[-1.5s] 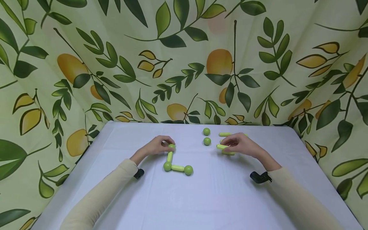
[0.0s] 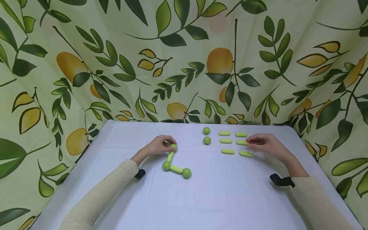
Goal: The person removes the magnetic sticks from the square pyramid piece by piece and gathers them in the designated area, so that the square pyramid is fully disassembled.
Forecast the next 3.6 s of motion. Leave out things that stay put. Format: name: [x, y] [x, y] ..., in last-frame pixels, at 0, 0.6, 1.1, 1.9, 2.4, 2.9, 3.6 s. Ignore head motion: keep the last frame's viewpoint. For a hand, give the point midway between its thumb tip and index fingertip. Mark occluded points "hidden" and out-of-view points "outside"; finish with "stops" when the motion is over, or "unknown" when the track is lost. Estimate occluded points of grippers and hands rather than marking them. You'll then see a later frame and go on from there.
green magnetic ball: [174, 148] [183, 154] [185, 156] [185, 157] [184, 158] [185, 159] [200, 155]
light green magnetic stick: [170, 157] [175, 161] [177, 160] [176, 159] stops
green magnetic ball: [167, 165] [166, 166] [167, 166] [166, 156] stops
light green magnetic stick: [177, 169] [171, 175] [171, 175] [165, 172] [162, 170] stops
green magnetic ball: [186, 172] [177, 185] [175, 186] [165, 183] [160, 181] stops
left hand: [177, 148] [186, 155] [184, 158] [177, 160] [175, 161] stops
right hand: [250, 146] [223, 156] [207, 160] [184, 159] [181, 161] [183, 162] [199, 157]

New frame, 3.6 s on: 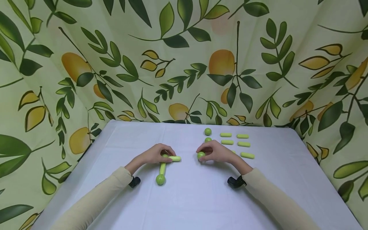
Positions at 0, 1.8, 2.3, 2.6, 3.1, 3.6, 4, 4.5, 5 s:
green magnetic ball: [201, 156] [209, 151] stops
light green magnetic stick: [175, 158] [175, 159] [176, 159] [175, 159] [175, 158] [174, 158] [174, 158] [175, 158] [192, 161]
left hand: [175, 160] [175, 161] [175, 161] [174, 159] [169, 159] [168, 159] stops
right hand: [200, 158] [210, 151] [200, 145] [189, 150] [180, 157] [176, 161] [176, 161] [178, 161] [196, 163]

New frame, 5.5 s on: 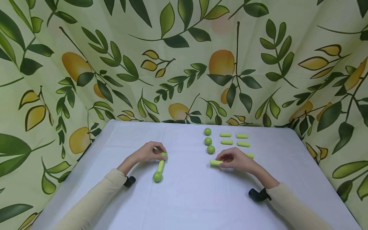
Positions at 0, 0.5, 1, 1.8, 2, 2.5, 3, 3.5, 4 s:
light green magnetic stick: [216, 163] [229, 163] [230, 162] stops
green magnetic ball: [163, 156] [164, 156] [164, 156] [163, 156] [164, 156] [165, 157] [167, 157] [172, 158] [174, 159]
left hand: [166, 158] [166, 158] [166, 158] [167, 158] [167, 158] [168, 158] [170, 158] [174, 158] [175, 160]
right hand: [220, 165] [232, 166] [234, 164] [235, 162] [232, 159] [218, 153] [208, 152] [193, 154] [186, 157]

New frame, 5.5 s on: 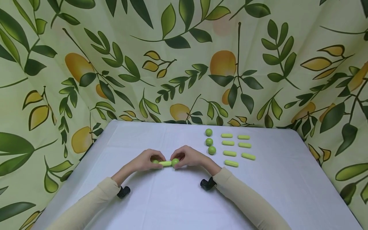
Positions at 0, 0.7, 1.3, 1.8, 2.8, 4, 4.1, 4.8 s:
green magnetic ball: [175, 162] [179, 162] [193, 164] [210, 161] stops
right hand: [173, 166] [178, 165] [193, 166] [209, 164] [214, 163] [215, 161] stops

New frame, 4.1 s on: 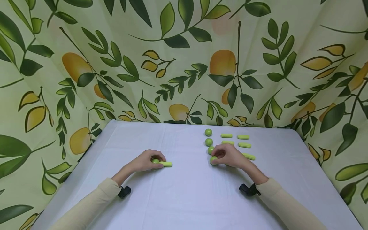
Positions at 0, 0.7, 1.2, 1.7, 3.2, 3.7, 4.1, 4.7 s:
light green magnetic stick: [166, 164] [166, 164] [166, 164] [166, 164] [165, 166] [175, 164] [192, 162] [222, 160]
left hand: [165, 166] [165, 166] [160, 166] stops
right hand: [214, 161] [213, 160] [194, 157] [178, 163] [164, 169] [174, 167] [192, 165] [221, 162]

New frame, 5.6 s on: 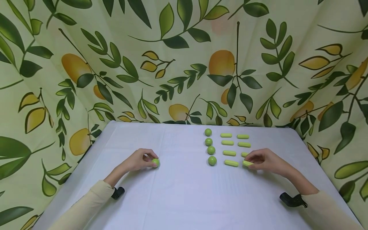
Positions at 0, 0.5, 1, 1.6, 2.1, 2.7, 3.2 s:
green magnetic ball: [156, 163] [156, 162] [156, 163] [163, 161] [188, 149] [196, 146] hidden
left hand: [158, 165] [158, 164] [158, 164] [165, 163] [191, 149] [199, 146] unknown

